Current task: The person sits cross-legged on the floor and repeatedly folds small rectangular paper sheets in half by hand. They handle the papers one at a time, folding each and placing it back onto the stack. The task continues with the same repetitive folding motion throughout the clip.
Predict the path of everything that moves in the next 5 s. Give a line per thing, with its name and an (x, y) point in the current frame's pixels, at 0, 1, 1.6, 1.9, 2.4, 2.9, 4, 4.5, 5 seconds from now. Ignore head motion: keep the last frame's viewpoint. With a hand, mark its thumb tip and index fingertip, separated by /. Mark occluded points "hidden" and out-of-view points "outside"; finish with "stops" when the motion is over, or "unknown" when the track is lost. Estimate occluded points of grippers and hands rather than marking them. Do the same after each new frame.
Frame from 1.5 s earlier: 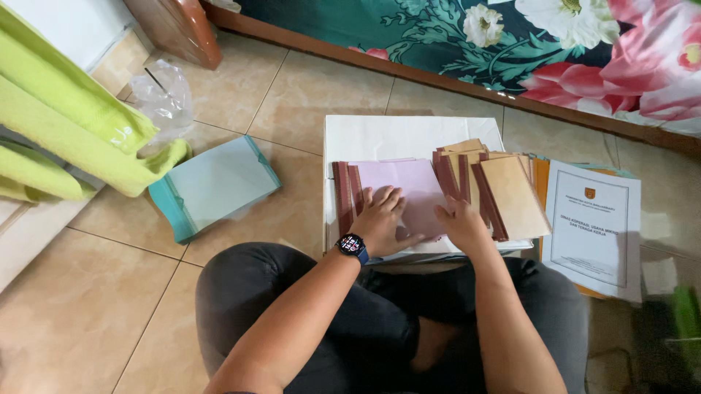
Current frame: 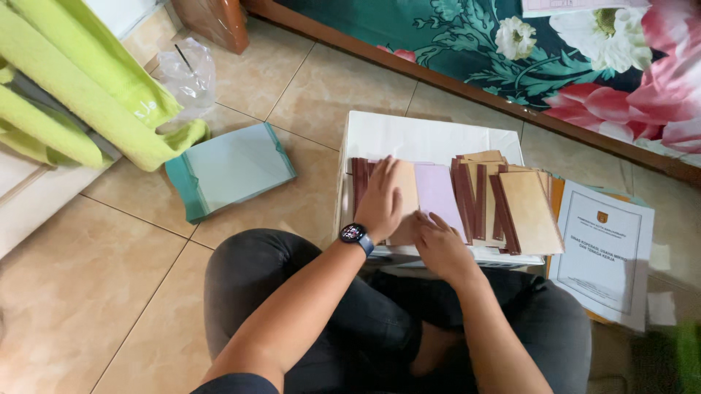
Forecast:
lilac and tan paper sheet: (392, 202) (394, 203) (521, 207) (507, 207) (507, 207) (507, 207) (507, 207) (507, 207) hidden
lilac and tan paper sheet: (436, 195) (436, 195) (436, 195) (428, 196) (432, 195) (412, 199) (394, 201) (404, 192) (526, 201)
left hand: (396, 192)/(400, 165) (399, 208)/(406, 177) (431, 230)/(423, 196) (429, 231)/(421, 196) (430, 234)/(420, 198) (414, 192)/(410, 182) (408, 212)/(406, 183) (426, 206)/(417, 170) (440, 239)/(429, 201)
right hand: (411, 233)/(414, 229) (424, 221)/(423, 208) (541, 222)/(560, 214) (456, 212)/(468, 209) (463, 213)/(472, 197) (434, 214)/(429, 213) (417, 260)/(417, 225) (426, 214)/(427, 215) (518, 209)/(538, 204)

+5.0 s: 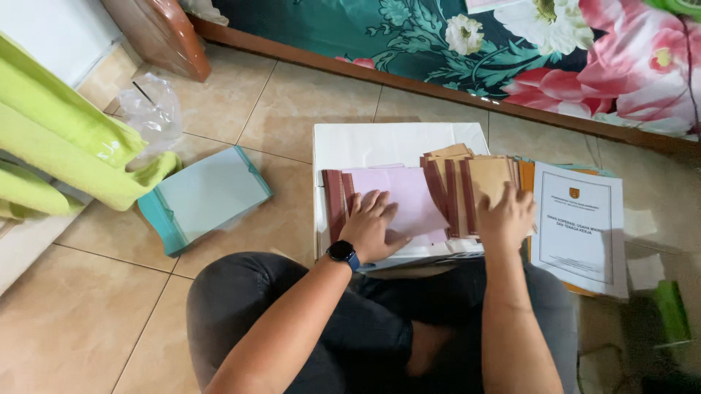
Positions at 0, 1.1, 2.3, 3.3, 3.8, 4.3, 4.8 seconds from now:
lilac and tan paper sheet: (396, 202) (367, 206) (490, 195) stops
lilac and tan paper sheet: hidden (401, 191) (401, 191) (361, 203) stops
left hand: (410, 242)/(396, 206) (379, 215)/(377, 189) (418, 243)/(404, 209) (373, 204)/(368, 181) (370, 204)/(366, 180) (362, 201)/(364, 180) (367, 205)/(375, 171)
right hand: (484, 201)/(503, 194) (383, 210)/(380, 184) (504, 203)/(526, 194) (387, 233)/(389, 223) (392, 239)/(385, 211) (389, 218)/(395, 213) (386, 212)/(392, 206)

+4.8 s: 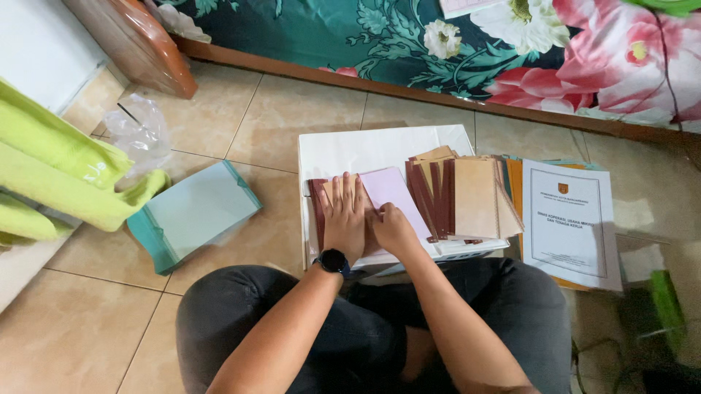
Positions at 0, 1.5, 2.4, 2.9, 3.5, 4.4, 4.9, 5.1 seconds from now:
lilac and tan paper sheet: (350, 213) (480, 194) (487, 194) (487, 194) (487, 194) (487, 194) hidden hidden
lilac and tan paper sheet: (392, 195) (392, 195) (380, 211) (383, 209) (351, 218) (355, 218) (487, 192) (440, 194)
left hand: (354, 213)/(359, 179) (393, 234)/(387, 204) (385, 231)/(382, 212) (385, 237)/(379, 216) (365, 216)/(363, 192) (360, 214)/(359, 184) (407, 254)/(391, 214) (405, 247)/(387, 214)
right hand: (374, 219)/(381, 213) (505, 202)/(523, 195) (424, 223)/(428, 210) (419, 219)/(425, 214) (377, 233)/(372, 224) (385, 232)/(388, 225) (508, 203)/(527, 193) (440, 202)/(446, 207)

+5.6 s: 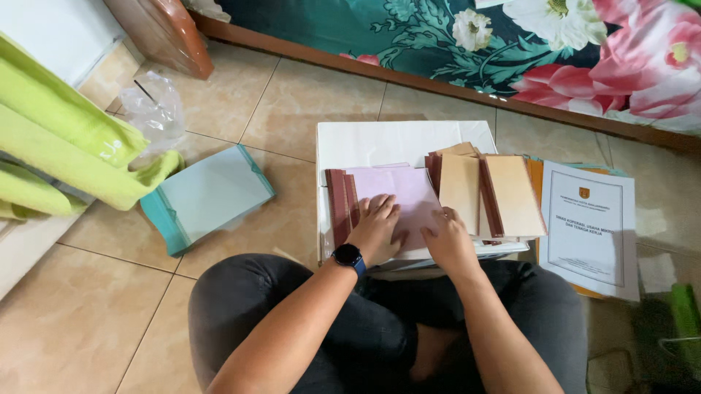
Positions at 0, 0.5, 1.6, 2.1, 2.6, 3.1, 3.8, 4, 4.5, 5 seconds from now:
lilac and tan paper sheet: (394, 208) (405, 207) (371, 210) (373, 218) (450, 176) (484, 186) (473, 184) stops
lilac and tan paper sheet: hidden hidden (396, 210) (396, 210) (396, 210) (396, 210) (357, 215) (361, 216) (360, 214) (369, 214)
left hand: (405, 239)/(398, 209) (402, 232)/(398, 211) (381, 215)/(381, 191) (380, 216)/(380, 190) (388, 205)/(375, 181) (413, 247)/(400, 210) (362, 198)/(365, 174) (377, 205)/(377, 180) (375, 212)/(372, 185) (371, 207)/(371, 184)
right hand: (425, 228)/(433, 210) (440, 216)/(443, 202) (386, 209)/(382, 176) (402, 249)/(406, 234) (467, 202)/(469, 201) (465, 207)/(475, 205) (393, 239)/(383, 227) (391, 244)/(384, 225) (384, 236)/(382, 202) (388, 226)/(398, 216)

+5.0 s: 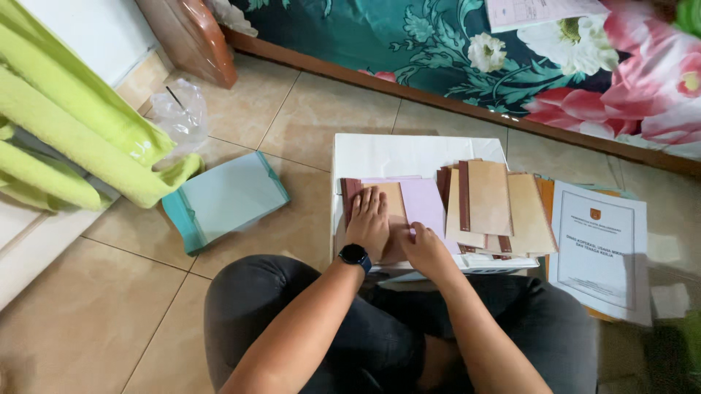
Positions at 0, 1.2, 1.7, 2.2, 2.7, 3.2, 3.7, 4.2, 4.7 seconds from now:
lilac and tan paper sheet: (382, 221) (503, 211) stops
lilac and tan paper sheet: (423, 204) (400, 214) (412, 211) (374, 213) (373, 218) (376, 220) (503, 190) (456, 200) (456, 200)
lilac and tan paper sheet: hidden hidden hidden (406, 204) (406, 204) (406, 204) (406, 204) (409, 206) (389, 209)
left hand: (383, 216)/(384, 194) (410, 263)/(405, 227) (403, 233)/(400, 229) (388, 209)/(388, 184) (383, 215)/(383, 192) (380, 217)/(381, 192) (419, 253)/(414, 214) (426, 257)/(412, 223) (386, 220)/(392, 204)
right hand: (399, 234)/(409, 226) (440, 217)/(439, 216) (438, 213)/(439, 213) (391, 248)/(389, 226) (393, 239)/(390, 208) (401, 236)/(407, 226) (521, 209)/(526, 206) (441, 219)/(442, 223) (404, 234)/(404, 219)

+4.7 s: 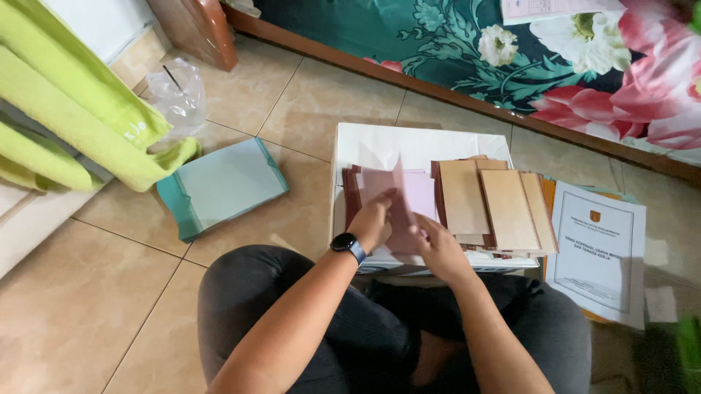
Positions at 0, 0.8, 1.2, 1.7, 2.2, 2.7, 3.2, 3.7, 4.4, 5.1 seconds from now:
lilac and tan paper sheet: (394, 205) (378, 211) (378, 214) (381, 210) (515, 209) (504, 207) (504, 207) (504, 207) (504, 207) hidden
lilac and tan paper sheet: (421, 195) (421, 195) (421, 195) (421, 195) (421, 195) (408, 206) (376, 210) (378, 211) (378, 215) (514, 199)
left hand: (388, 215)/(395, 199) (383, 209)/(385, 182) (384, 208)/(382, 182) (384, 204)/(384, 175) (422, 260)/(413, 212) (426, 237)/(411, 216) (371, 199)/(372, 178) (387, 209)/(385, 185) (383, 209)/(383, 185) (421, 255)/(415, 218)
right hand: (407, 230)/(406, 215) (389, 201)/(384, 174) (404, 267)/(402, 241) (400, 219)/(404, 216) (543, 225)/(558, 216) (437, 220)/(433, 212) (397, 232)/(396, 237) (394, 206)/(385, 183) (402, 236)/(411, 237) (522, 218)/(558, 206)

